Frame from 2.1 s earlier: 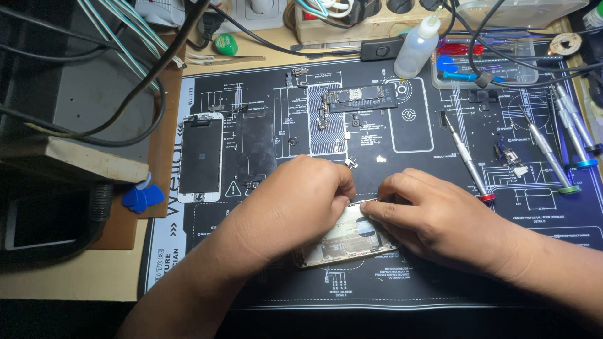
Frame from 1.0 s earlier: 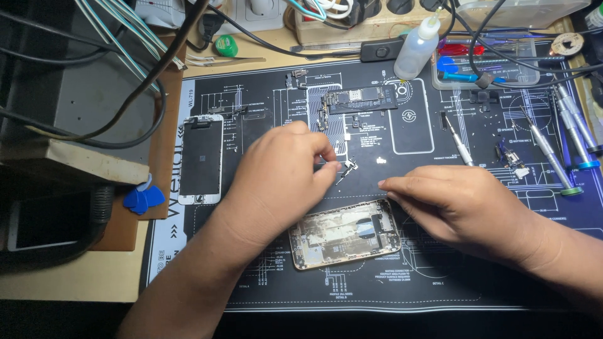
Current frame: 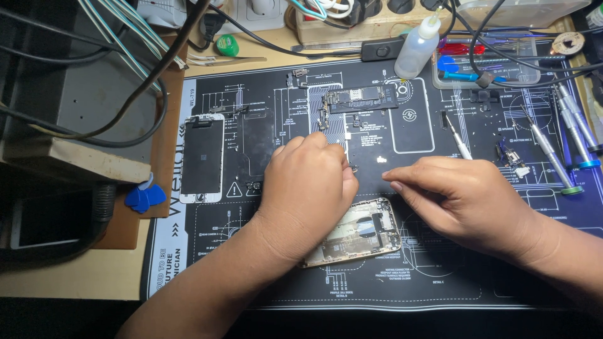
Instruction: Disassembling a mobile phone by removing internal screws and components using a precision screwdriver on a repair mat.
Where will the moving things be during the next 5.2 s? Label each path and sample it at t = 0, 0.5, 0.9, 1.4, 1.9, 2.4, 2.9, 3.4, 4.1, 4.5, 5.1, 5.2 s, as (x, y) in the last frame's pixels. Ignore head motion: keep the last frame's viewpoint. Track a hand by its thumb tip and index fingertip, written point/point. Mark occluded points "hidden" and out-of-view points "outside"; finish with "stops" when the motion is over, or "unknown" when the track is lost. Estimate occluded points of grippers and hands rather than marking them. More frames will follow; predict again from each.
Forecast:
small metal bracket with flex cable: (353, 169) (382, 188) (381, 194) (371, 199) (365, 203) (368, 201) (371, 203) (373, 204) (368, 210) (369, 207) stops
left hand: (344, 171)/(336, 170) (367, 192)/(369, 200) (369, 194)/(368, 203) (358, 190)/(357, 189) (351, 213)/(355, 195) (366, 209)/(355, 202) (358, 199)/(348, 203) (361, 206)/(351, 203) (356, 204)/(347, 203) (357, 203)/(349, 202) (365, 201)/(350, 202) (365, 199)/(352, 199)
right hand: (395, 190)/(386, 180) (392, 195)/(387, 175) (391, 206)/(382, 180) (383, 203)/(379, 197) (379, 210)/(375, 202) (380, 204)/(378, 200) (382, 203)/(377, 195) (385, 193)/(379, 189) (379, 218)/(387, 216) (378, 213)/(386, 211) (378, 214)/(385, 212) (382, 208)/(383, 207)

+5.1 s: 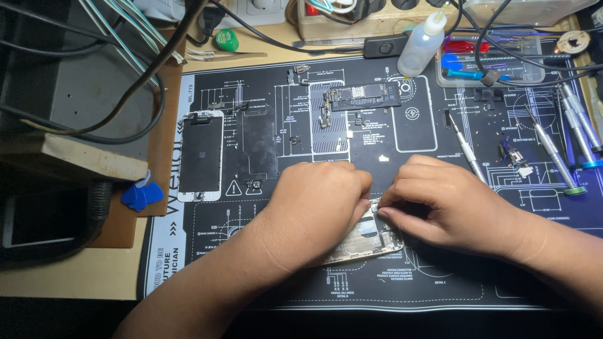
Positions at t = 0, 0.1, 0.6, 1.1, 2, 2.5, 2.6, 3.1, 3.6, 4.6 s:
left hand: (367, 199)/(352, 200) (367, 198)/(353, 198) (364, 197)/(354, 200) (369, 200)/(356, 200) (366, 196)/(360, 200) (369, 194)/(358, 195) (369, 196)/(359, 192) (368, 195)/(360, 197) (368, 197)/(367, 202) (367, 195)/(366, 201)
right hand: (381, 213)/(388, 211) (385, 208)/(386, 206) (383, 203)/(385, 200) (377, 204)/(386, 200) (383, 206)/(385, 202) (385, 202)/(392, 203) (384, 202)/(393, 203) (385, 202)/(400, 205) (394, 200)/(396, 200) (386, 202)/(396, 202)

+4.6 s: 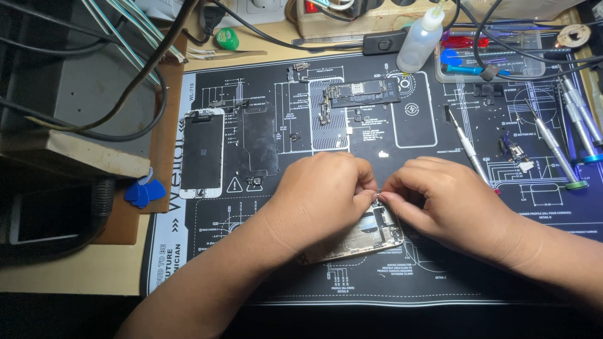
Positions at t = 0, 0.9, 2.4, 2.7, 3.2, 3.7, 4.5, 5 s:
open phone rear housing: (350, 229) (350, 229) (344, 240) stops
silver precision screwdriver with red cap: (469, 149) (470, 150) (419, 153) (423, 135) (411, 137) (411, 135) (426, 136) (443, 127)
left hand: (366, 191)/(366, 197) (369, 191)/(371, 197) (374, 216)/(376, 219) (374, 214)/(376, 215) (372, 213)/(376, 217) (374, 215)/(377, 217) (368, 218)/(374, 221) (349, 223)/(359, 208)
right hand: (386, 198)/(396, 198) (484, 144)/(491, 151) (415, 162)/(406, 155) (436, 129)/(416, 129) (424, 135)/(403, 133) (421, 132)/(403, 130) (442, 129)/(425, 132) (451, 128)/(437, 126)

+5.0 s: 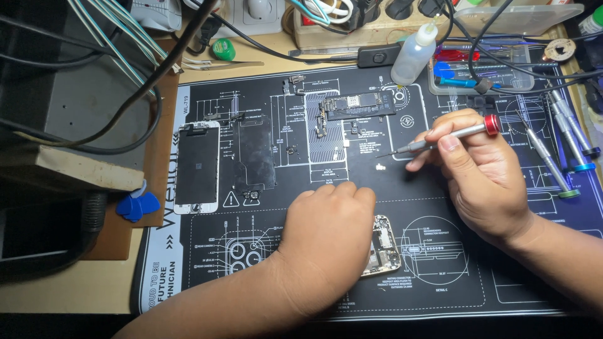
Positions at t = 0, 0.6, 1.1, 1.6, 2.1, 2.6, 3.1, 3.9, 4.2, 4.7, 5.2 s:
open phone rear housing: (344, 252) (344, 252) (345, 252) (345, 251) (345, 250) (345, 250) (345, 251) (345, 251) (345, 249) (343, 251) (328, 254)
silver precision screwdriver with red cap: (439, 140) (423, 143) (421, 146) (422, 146) (418, 152) (416, 153) (417, 151) (418, 153) (435, 146) (438, 159) (428, 164)
left hand: (347, 235)/(357, 220) (349, 231)/(358, 217) (349, 235)/(358, 219) (350, 228)/(358, 219) (350, 231)/(360, 216) (353, 227)/(361, 219) (351, 229)/(361, 220) (351, 230)/(359, 219) (345, 228)/(357, 218) (349, 231)/(341, 209) (333, 214)/(315, 206)
right hand: (446, 141)/(432, 138) (420, 156)/(452, 85) (418, 150)/(438, 92) (411, 153)/(438, 93) (406, 155)/(429, 98) (402, 153)/(423, 101) (404, 151)/(426, 100) (404, 154)/(429, 98) (425, 148)/(465, 85) (427, 158)/(440, 144) (428, 161)/(435, 166)

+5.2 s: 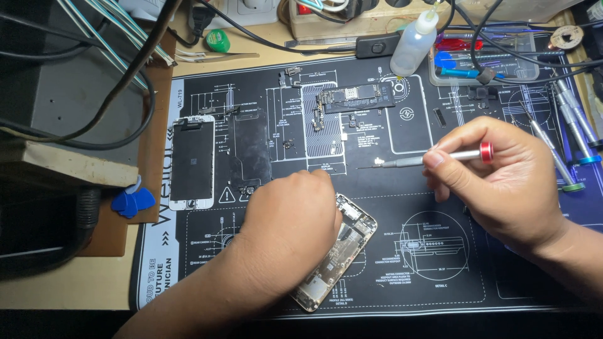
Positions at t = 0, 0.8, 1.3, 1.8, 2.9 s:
silver precision screwdriver with red cap: (429, 159) (395, 209) (393, 215) (393, 215) (393, 196)
left hand: (331, 210)/(313, 202) (307, 193)/(299, 206) (306, 197)/(301, 206) (306, 198)/(301, 205) (306, 213)/(311, 196)
right hand: (428, 156)/(435, 161) (387, 212)/(367, 196) (381, 216)/(362, 198) (380, 219)/(361, 197) (391, 199)/(374, 182)

